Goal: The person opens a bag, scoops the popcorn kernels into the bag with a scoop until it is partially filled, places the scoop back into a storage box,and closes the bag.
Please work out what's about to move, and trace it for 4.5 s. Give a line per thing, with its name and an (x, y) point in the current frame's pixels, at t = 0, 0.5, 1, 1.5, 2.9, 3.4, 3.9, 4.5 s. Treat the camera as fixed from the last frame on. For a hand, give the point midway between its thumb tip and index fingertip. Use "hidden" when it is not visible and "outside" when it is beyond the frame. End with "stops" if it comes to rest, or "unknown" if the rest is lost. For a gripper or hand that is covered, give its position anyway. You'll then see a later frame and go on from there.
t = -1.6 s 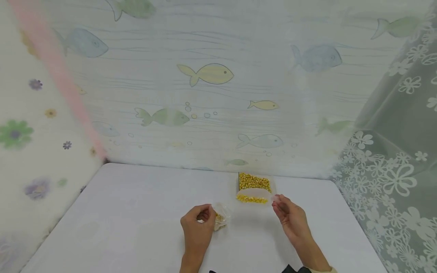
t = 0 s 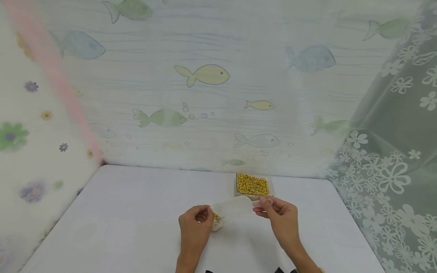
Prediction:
translucent plastic scoop: (236, 207) (268, 186) (268, 184) (266, 187) (262, 188) (262, 186) (261, 185) (258, 188)
right hand: (259, 197) (286, 183) (276, 181) (278, 183) (280, 187) (279, 186) (278, 188) (278, 191)

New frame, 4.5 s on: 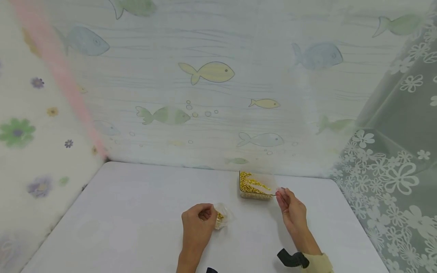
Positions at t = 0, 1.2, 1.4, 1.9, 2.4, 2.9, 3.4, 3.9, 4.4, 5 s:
translucent plastic scoop: (261, 185) (249, 194) (248, 197) (242, 205) (238, 208) (235, 209) (237, 210) (247, 206) (267, 187) (272, 185)
right hand: (281, 188) (272, 194) (271, 196) (266, 202) (261, 201) (258, 201) (259, 203) (271, 198) (289, 183) (284, 182)

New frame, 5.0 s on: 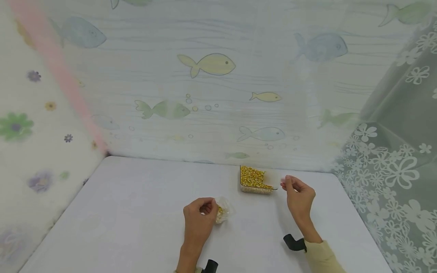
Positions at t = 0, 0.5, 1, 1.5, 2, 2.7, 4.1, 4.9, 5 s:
translucent plastic scoop: (272, 180) (270, 180) (268, 181) (267, 180) (267, 180) (267, 178) (263, 174) (257, 192) (255, 194)
right hand: (284, 177) (280, 179) (282, 179) (282, 180) (282, 180) (284, 179) (284, 179) (276, 190) (274, 191)

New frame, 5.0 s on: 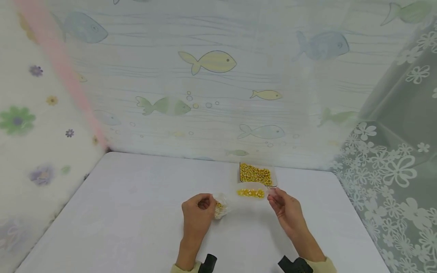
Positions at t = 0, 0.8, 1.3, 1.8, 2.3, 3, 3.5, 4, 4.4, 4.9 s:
translucent plastic scoop: (253, 191) (240, 200) (235, 198) (233, 199) (238, 199) (270, 178) (267, 176) stops
right hand: (273, 188) (258, 193) (255, 188) (251, 189) (260, 193) (291, 177) (283, 171) (281, 172) (280, 175) (282, 179)

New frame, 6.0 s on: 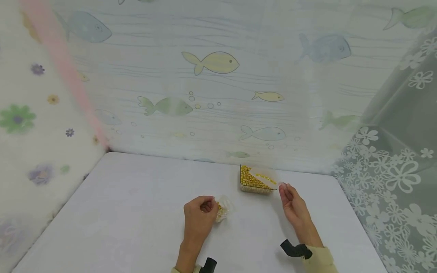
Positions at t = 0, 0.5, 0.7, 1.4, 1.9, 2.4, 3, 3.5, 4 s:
translucent plastic scoop: (264, 178) (258, 189) (254, 197) (240, 207) (235, 204) (233, 205) (247, 199) (262, 183) (267, 177)
right hand: (284, 184) (278, 192) (273, 197) (259, 203) (256, 198) (252, 199) (272, 192) (285, 180) (285, 174)

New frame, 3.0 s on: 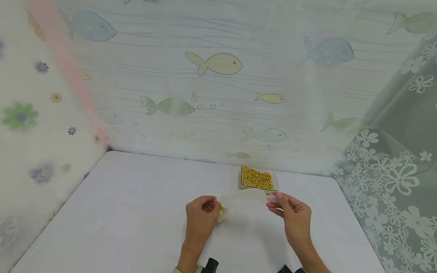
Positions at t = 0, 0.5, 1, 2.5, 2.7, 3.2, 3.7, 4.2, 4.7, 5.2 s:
translucent plastic scoop: (249, 199) (263, 183) (268, 177) (262, 181) (263, 181) (264, 179) (264, 180) (256, 188) (246, 201) (239, 203)
right hand: (273, 192) (286, 181) (285, 175) (277, 183) (278, 183) (282, 184) (283, 185) (277, 192) (267, 199) (258, 198)

